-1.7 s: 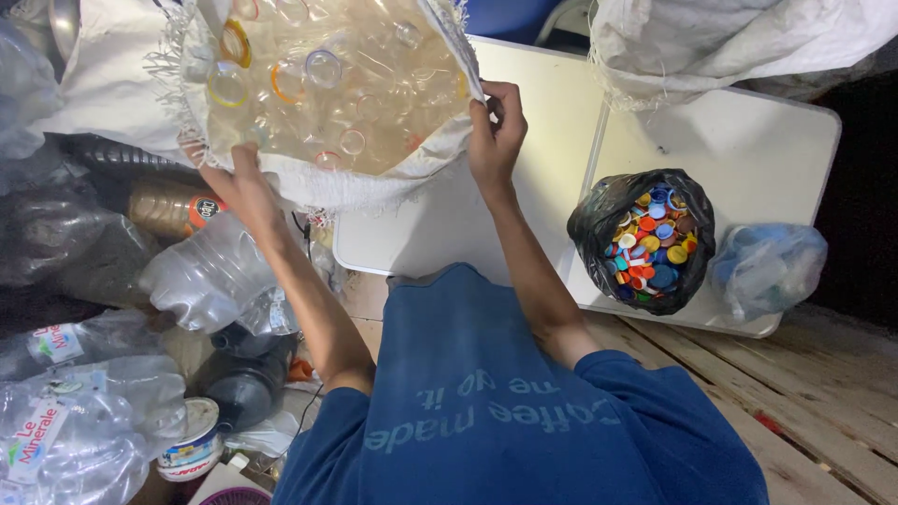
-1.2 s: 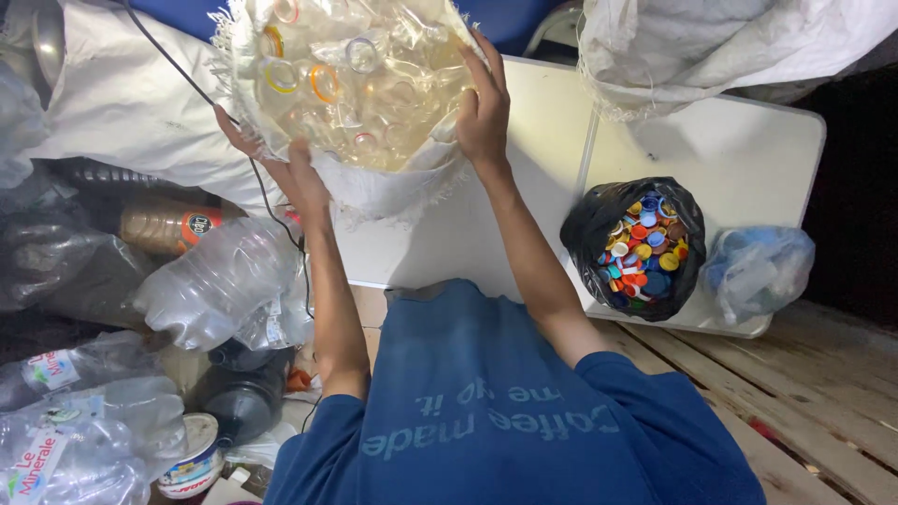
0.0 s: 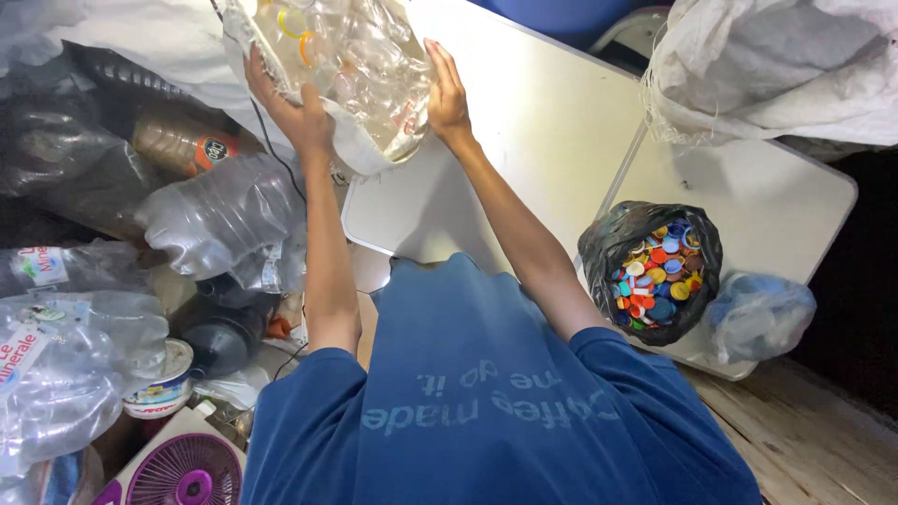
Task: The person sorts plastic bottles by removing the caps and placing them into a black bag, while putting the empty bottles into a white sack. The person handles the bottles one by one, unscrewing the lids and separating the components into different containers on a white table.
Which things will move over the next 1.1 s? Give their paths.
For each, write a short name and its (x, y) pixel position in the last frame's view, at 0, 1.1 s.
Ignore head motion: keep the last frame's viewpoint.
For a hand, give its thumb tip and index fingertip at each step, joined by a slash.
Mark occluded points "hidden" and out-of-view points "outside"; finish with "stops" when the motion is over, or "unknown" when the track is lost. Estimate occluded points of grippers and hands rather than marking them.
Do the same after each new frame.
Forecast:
left hand: (306, 83)/(262, 41) (363, 104)/(283, 88)
right hand: (442, 85)/(427, 42) (442, 91)/(454, 74)

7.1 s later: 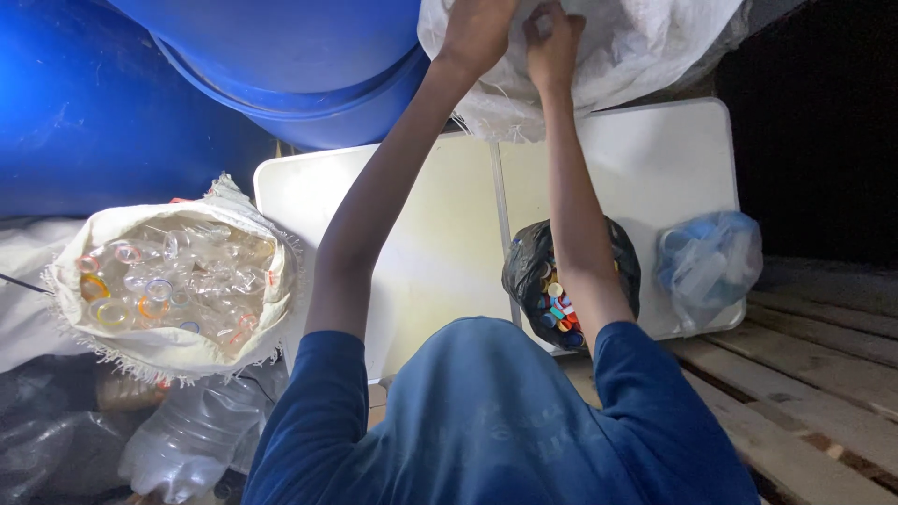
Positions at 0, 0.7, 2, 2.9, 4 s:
small clear plastic bottle: hidden (482, 187) (420, 325) (425, 357) (490, 326)
gold bottle cap: hidden (481, 159) (434, 320) hidden (585, 341)
small clear plastic container: hidden (489, 249) hidden (390, 391) (390, 391)
right hand: (525, 17)/(535, 8) (490, 251)/(496, 222) (439, 310)/(442, 304) (444, 344)/(445, 338) (570, 342)/(583, 334)

